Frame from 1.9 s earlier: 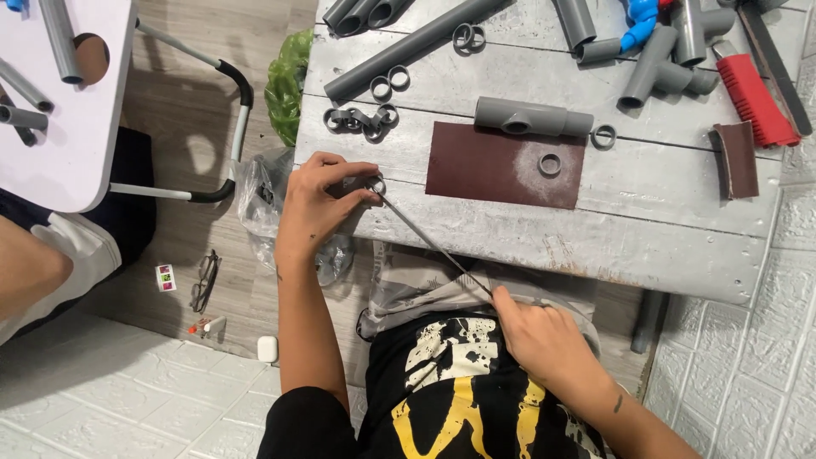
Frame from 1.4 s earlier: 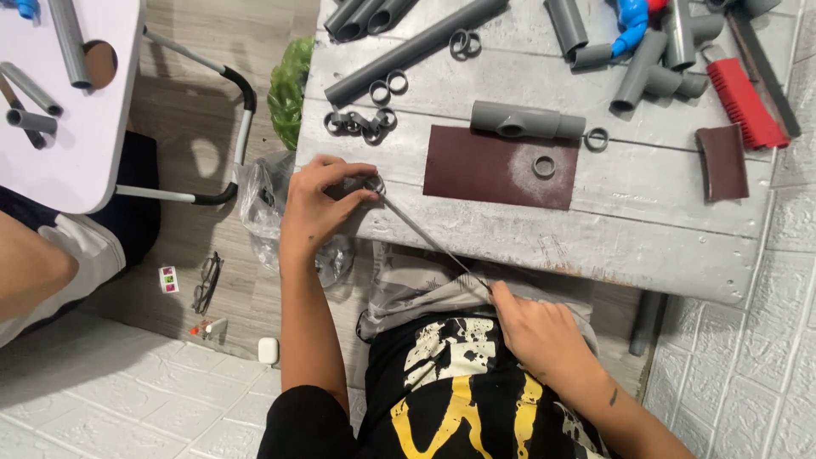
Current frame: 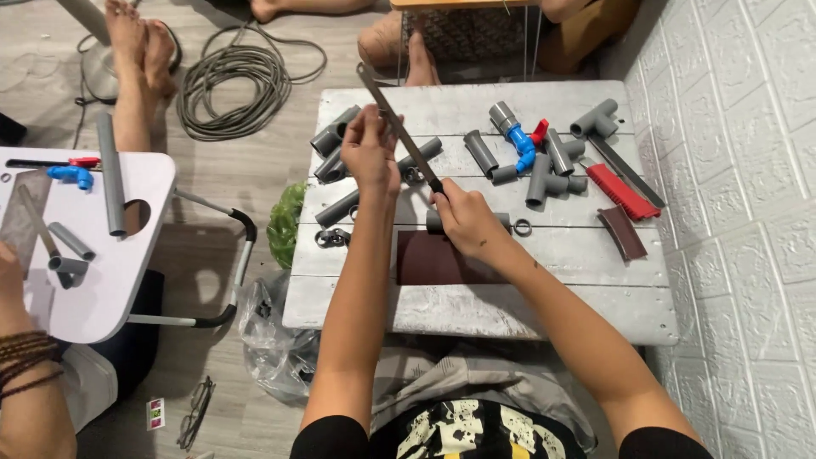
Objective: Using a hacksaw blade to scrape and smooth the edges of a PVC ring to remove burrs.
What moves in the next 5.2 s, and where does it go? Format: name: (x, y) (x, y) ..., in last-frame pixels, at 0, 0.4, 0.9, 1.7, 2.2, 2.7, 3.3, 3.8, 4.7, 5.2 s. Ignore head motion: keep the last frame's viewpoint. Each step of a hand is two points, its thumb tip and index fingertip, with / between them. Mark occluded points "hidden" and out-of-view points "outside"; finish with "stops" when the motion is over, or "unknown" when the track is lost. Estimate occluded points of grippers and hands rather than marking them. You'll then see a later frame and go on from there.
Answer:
hacksaw blade: (402, 131) (412, 124) (417, 119) (409, 121) (419, 118) (421, 115) (428, 115) (417, 122) (394, 141) (388, 155)
small gray PVC ring: (384, 115) (404, 120) (411, 120) (403, 118) (417, 124) (414, 116) (420, 127) (406, 122) (372, 120) (351, 118)
left hand: (371, 110)/(370, 110) (396, 115)/(395, 116) (403, 116)/(405, 116) (392, 114)/(391, 114) (409, 118)/(409, 116) (415, 121)/(409, 112) (423, 126)/(419, 123) (404, 120)/(399, 119) (367, 117)/(361, 115) (341, 117)/(337, 117)
right hand: (437, 191)/(439, 210) (436, 189)/(435, 201) (448, 189)/(443, 201) (443, 190)/(442, 201) (447, 181)/(449, 197) (448, 176)/(449, 192) (451, 176)/(447, 192) (442, 183)/(441, 198) (435, 207)/(431, 222) (431, 217)/(436, 232)

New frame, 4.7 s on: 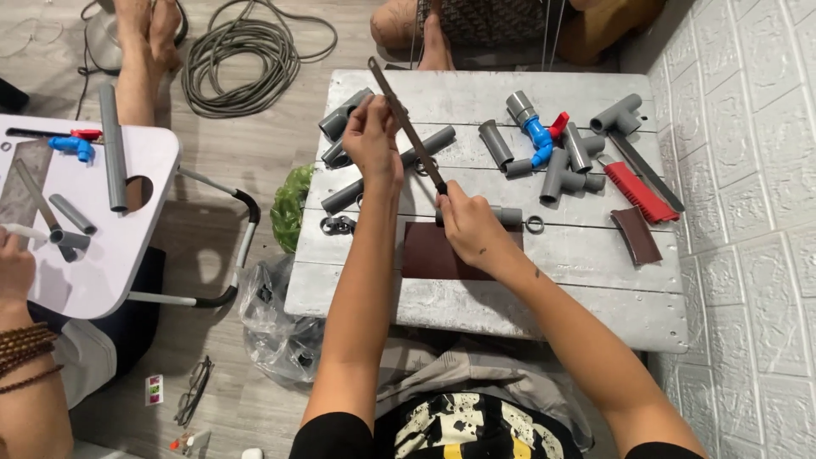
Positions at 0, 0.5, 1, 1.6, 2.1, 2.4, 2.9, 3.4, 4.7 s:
hacksaw blade: (408, 126) (401, 141) (401, 142) (404, 138) (426, 124) (433, 116) (431, 116) (437, 110) (438, 100)
small gray PVC ring: (385, 103) (363, 100) (363, 98) (369, 96) (411, 99) (423, 103) (422, 102) (427, 100) (434, 103)
left hand: (381, 100)/(374, 98) (353, 98)/(348, 98) (351, 95)/(350, 91) (361, 98)/(359, 93) (405, 103)/(405, 95) (420, 106)/(419, 98) (418, 105)/(418, 98) (425, 103)/(427, 95) (430, 105)/(427, 99)
right hand: (447, 198)/(441, 214) (443, 209)/(447, 224) (443, 209)/(455, 224) (448, 208)/(456, 219) (451, 189)/(458, 205) (455, 185)/(456, 196) (452, 182)/(453, 193) (458, 179)/(461, 192) (455, 180)/(461, 191)

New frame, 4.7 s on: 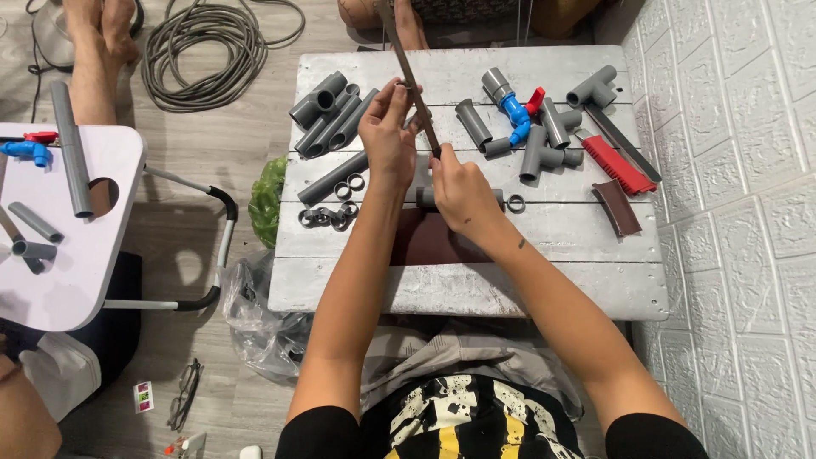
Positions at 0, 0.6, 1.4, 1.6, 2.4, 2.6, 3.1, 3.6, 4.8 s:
hacksaw blade: (411, 82) (409, 80) (420, 77) (421, 79) (415, 82) (414, 84) (419, 77) (429, 66) (402, 93)
small gray PVC ring: (407, 85) (407, 86) (415, 93) (415, 96) (414, 92) (410, 92) (418, 92) (428, 94) (383, 80)
left hand: (403, 88)/(400, 81) (402, 89)/(401, 83) (412, 87)/(409, 83) (410, 92)/(407, 88) (411, 89)/(406, 83) (407, 88)/(403, 81) (418, 92)/(413, 85) (430, 95)/(425, 87) (381, 80)/(376, 73)
right hand: (433, 164)/(440, 174) (432, 163)/(437, 172) (441, 155)/(427, 168) (442, 156)/(427, 166) (442, 160)/(431, 176) (441, 161)/(431, 177) (443, 154)/(432, 170) (449, 148)/(439, 162) (431, 167)/(430, 189)

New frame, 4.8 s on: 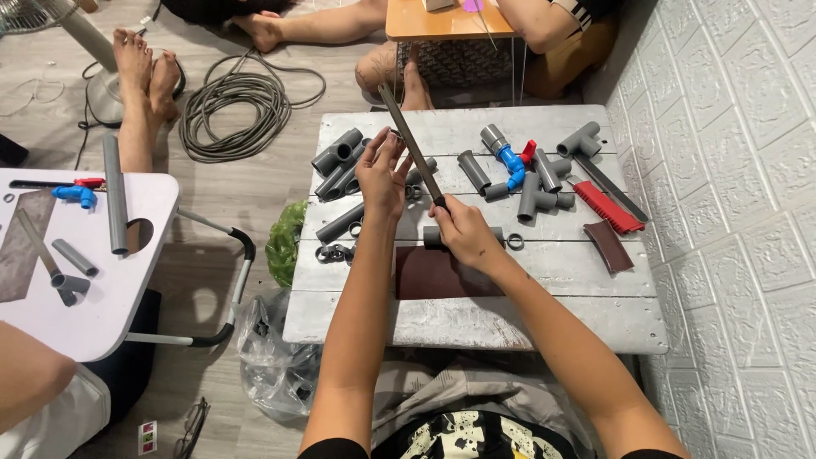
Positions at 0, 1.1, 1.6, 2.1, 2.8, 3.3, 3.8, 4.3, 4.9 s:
hacksaw blade: (412, 145) (405, 157) (406, 157) (412, 146) (419, 143) (431, 140) (426, 147) (441, 134) (438, 135)
small gray PVC ring: (395, 135) (389, 136) (391, 139) (403, 141) (414, 145) (426, 147) (421, 148) (436, 146) (431, 145)
left hand: (394, 135)/(389, 129) (386, 137)/(381, 131) (389, 138)/(385, 134) (400, 140)/(397, 137) (411, 143)/(408, 140) (423, 150)/(421, 145) (417, 149)/(414, 144) (438, 151)/(433, 143) (432, 149)/(428, 144)
right hand: (436, 208)/(436, 227) (434, 215)/(435, 235) (435, 214)/(436, 234) (436, 211)/(431, 220) (436, 208)/(431, 216) (439, 204)/(441, 218) (438, 210)/(435, 222) (450, 193)/(443, 202) (446, 195)/(440, 206)

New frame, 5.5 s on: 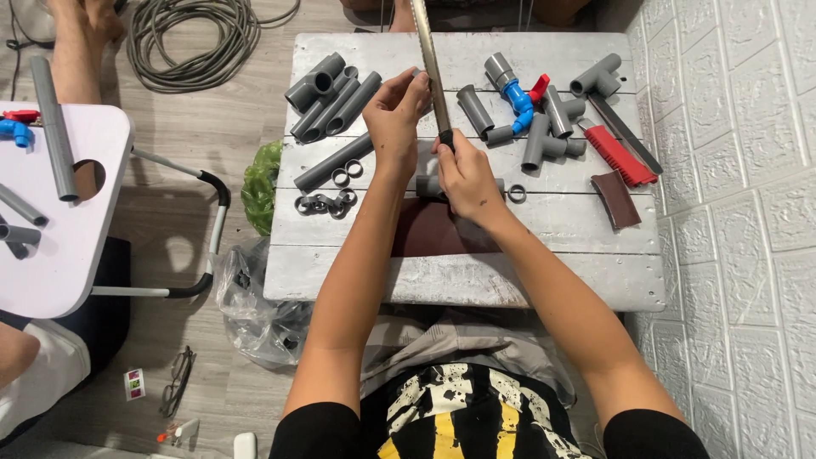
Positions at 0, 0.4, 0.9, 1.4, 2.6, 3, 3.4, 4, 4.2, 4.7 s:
hacksaw blade: (432, 69) (413, 78) (402, 88) (387, 103) (399, 89) (443, 68) (442, 73) (438, 76) (436, 77) (413, 87)
small gray PVC ring: (420, 74) (397, 72) (381, 69) (356, 68) (345, 65) (430, 79) (429, 78) (428, 77) (426, 78) (399, 72)
left hand: (422, 76)/(418, 70) (392, 69)/(388, 68) (379, 67)/(375, 64) (352, 66)/(346, 64) (337, 65)/(339, 63) (426, 80)/(426, 76) (424, 81)/(423, 74) (423, 80)/(421, 72) (423, 81)/(419, 73) (396, 72)/(392, 67)
right hand: (443, 147)/(436, 157) (434, 161)/(426, 170) (428, 168)/(421, 180) (420, 178)/(414, 192) (427, 172)/(420, 184) (449, 145)/(440, 154) (447, 149)/(439, 158) (445, 152)/(435, 159) (443, 153)/(434, 161) (432, 166)/(423, 176)

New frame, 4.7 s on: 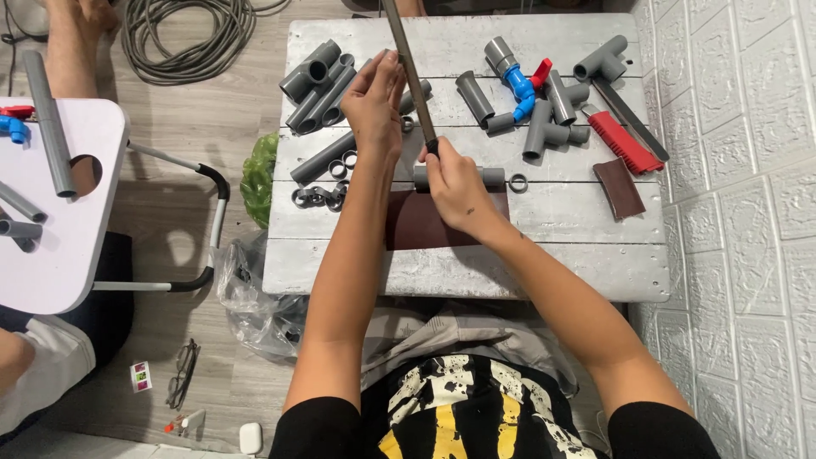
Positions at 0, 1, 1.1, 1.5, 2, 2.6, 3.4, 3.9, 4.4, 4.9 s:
hacksaw blade: (409, 73) (388, 87) (386, 92) (386, 97) (398, 200) (395, 247) (390, 248) (400, 233) (378, 223) (375, 224)
small gray PVC ring: (395, 57) (366, 57) (362, 56) (360, 58) (354, 156) (360, 217) (365, 219) stops
left hand: (393, 57)/(388, 52) (363, 56)/(360, 55) (358, 57)/(355, 54) (359, 55)/(354, 57) (359, 164)/(353, 155) (359, 219)/(353, 218) (358, 227)/(356, 220) (359, 227)/(357, 218) stops
right hand: (431, 155)/(422, 165) (416, 169)/(412, 182) (416, 175)/(412, 186) (416, 182)/(417, 195) (439, 292)/(436, 288) (434, 320)/(439, 319) (443, 319)/(440, 306) (439, 310)/(435, 299) (420, 296)/(419, 286) (419, 296)/(416, 287)

